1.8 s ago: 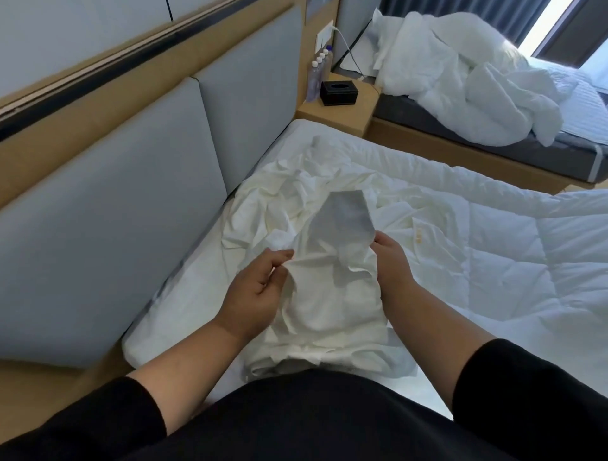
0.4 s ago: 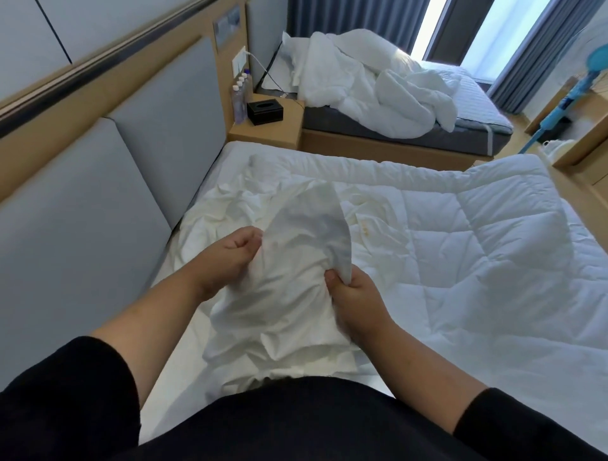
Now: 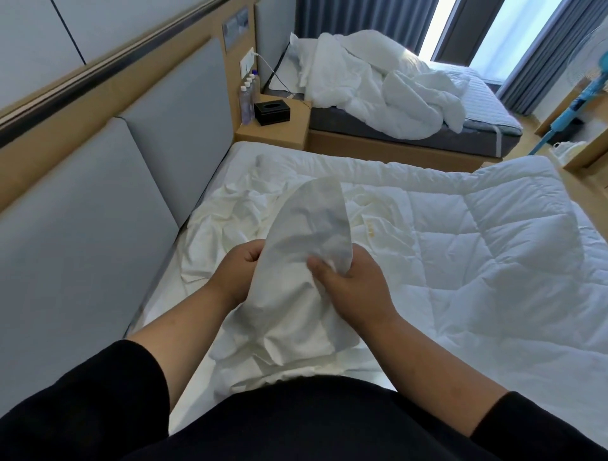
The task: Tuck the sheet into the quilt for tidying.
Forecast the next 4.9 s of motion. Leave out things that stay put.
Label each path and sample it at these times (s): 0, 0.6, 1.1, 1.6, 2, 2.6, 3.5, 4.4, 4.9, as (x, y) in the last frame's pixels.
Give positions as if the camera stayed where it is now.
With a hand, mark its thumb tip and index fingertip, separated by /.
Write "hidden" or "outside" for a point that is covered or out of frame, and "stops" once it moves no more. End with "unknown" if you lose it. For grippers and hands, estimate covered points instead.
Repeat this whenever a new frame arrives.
white duvet cover sheet: (290, 271) (289, 267) (277, 276) (286, 272) (312, 244) (349, 314) (354, 320) (339, 287) (354, 277)
white quilted duvet: (470, 257) (469, 254) (452, 263) (475, 295) (503, 316) (534, 353) (535, 352) (522, 315) (521, 324)
left hand: (279, 258)/(284, 261) (265, 264)/(267, 259) (310, 225)/(306, 218) (308, 220)/(300, 212) (336, 345)/(370, 305) (337, 299)/(336, 292) (360, 290)/(356, 284) (314, 246)/(322, 238) (356, 326)/(366, 314)
right hand: (315, 256)/(317, 260) (321, 253)/(321, 249) (298, 328)/(302, 299) (340, 367)/(342, 357) (352, 358)/(348, 359) (401, 437)/outside (397, 378)/(388, 361) (398, 394)/(401, 406) (434, 385)/(435, 391)

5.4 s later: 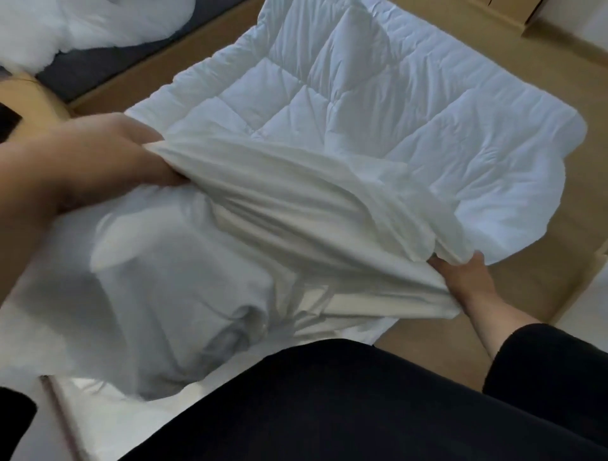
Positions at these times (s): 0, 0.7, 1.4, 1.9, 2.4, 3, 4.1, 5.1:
white duvet cover sheet: (237, 238) (249, 240) (239, 221) (262, 220) (273, 194) (337, 208) (346, 224) (400, 128)
white quilted duvet: (389, 124) (390, 125) (377, 124) (382, 132) (419, 95) (406, 52) (405, 89) (450, 6)
left hand: (198, 183)/(189, 178) (191, 227)/(179, 219) (312, 233)/(301, 226) (350, 252)/(340, 218) (356, 212)/(352, 211) (322, 171)/(308, 169) (352, 240)/(330, 200) (362, 58)/(365, 54)
right hand: (422, 254)/(450, 248) (388, 231)/(373, 242) (378, 219)/(379, 215) (377, 214)/(373, 212) (412, 185)/(395, 181) (460, 165)/(456, 152) (462, 202)/(459, 202) (484, 129)/(463, 134)

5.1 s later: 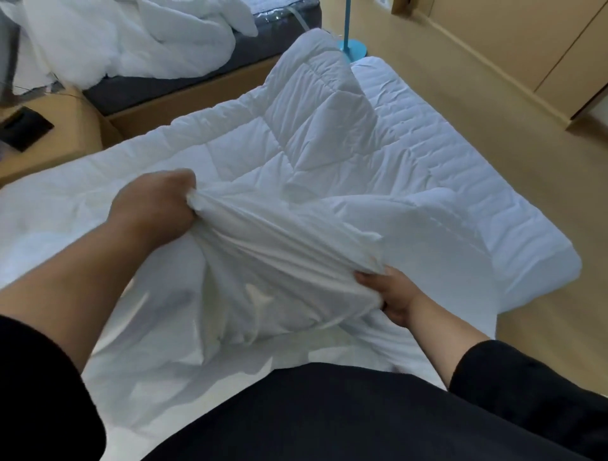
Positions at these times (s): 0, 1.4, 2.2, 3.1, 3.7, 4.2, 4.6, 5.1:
white duvet cover sheet: (237, 266) (222, 284) (104, 329) (35, 379) outside outside outside (313, 281)
white quilted duvet: (318, 157) (305, 165) (169, 191) (48, 236) outside outside (50, 255) (267, 170)
left hand: (194, 199)/(190, 199) (158, 306)/(156, 307) (92, 360)/(85, 323) (50, 425)/(62, 392) outside outside outside (78, 440)/(72, 438)
right hand: (351, 280)/(351, 269) (406, 260)/(417, 262) (231, 270)/(238, 263) (114, 312)/(134, 306) outside outside outside (159, 455)/(188, 438)

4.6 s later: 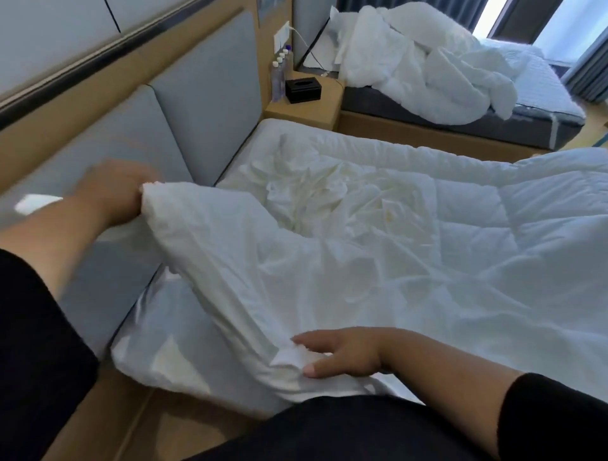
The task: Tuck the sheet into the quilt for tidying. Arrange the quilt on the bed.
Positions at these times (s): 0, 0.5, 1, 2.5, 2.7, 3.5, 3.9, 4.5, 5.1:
white duvet cover sheet: (318, 266) (366, 212) stops
white quilted duvet: (494, 223) (535, 212) stops
left hand: (160, 187)/(153, 195) (361, 350)/(348, 343) outside outside outside outside outside outside outside
right hand: (305, 373)/(295, 339) (445, 423)/(454, 427) outside outside outside outside outside outside outside

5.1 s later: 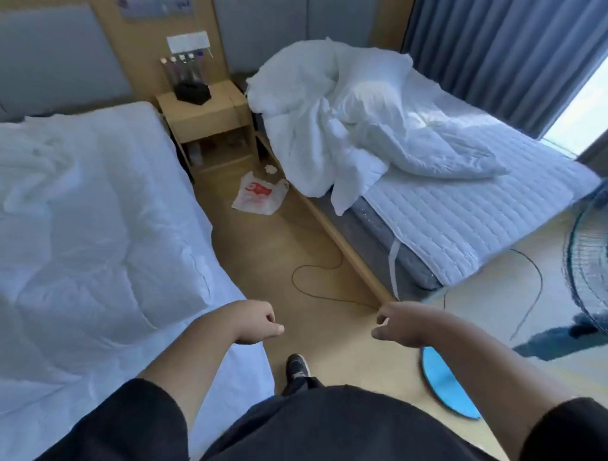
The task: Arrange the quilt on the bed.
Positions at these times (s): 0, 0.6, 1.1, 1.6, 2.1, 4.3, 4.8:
white duvet cover sheet: (33, 171) (33, 171) (33, 171) (33, 171) (33, 171) outside (2, 77)
left hand: (281, 327)/(264, 334) (236, 186)/(230, 193) (201, 122)/(197, 132) (118, 115)/(117, 127) (67, 120)/(70, 125) outside (9, 46)/(14, 51)
right hand: (371, 333)/(382, 328) (296, 174)/(301, 176) (239, 107)/(240, 113) (151, 95)/(158, 100) (99, 98)/(104, 102) (13, 24)/(13, 30) (35, 28)/(30, 28)

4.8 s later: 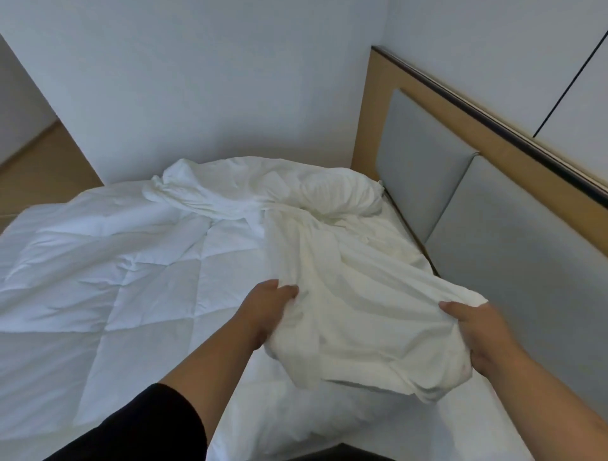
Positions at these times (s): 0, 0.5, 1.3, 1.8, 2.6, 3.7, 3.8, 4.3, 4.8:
white duvet cover sheet: (333, 266) (376, 254) (355, 256) (331, 237) (329, 272) (325, 271) (326, 269) (320, 267) (324, 273)
left hand: (297, 290)/(300, 296) (447, 322)/(452, 342) (333, 264)/(345, 271) (412, 282)/(423, 271) (444, 430)/(471, 390) (395, 355)/(404, 355) (406, 356)/(404, 361) (383, 379)/(406, 361) (399, 398)/(462, 380)
right hand: (438, 309)/(436, 300) outside (447, 292)/(466, 316) (450, 277)/(451, 300) (445, 319)/(461, 348) (426, 410)/(450, 408) (424, 437)/(445, 425) (397, 430)/(423, 428) (446, 427)/(431, 420)

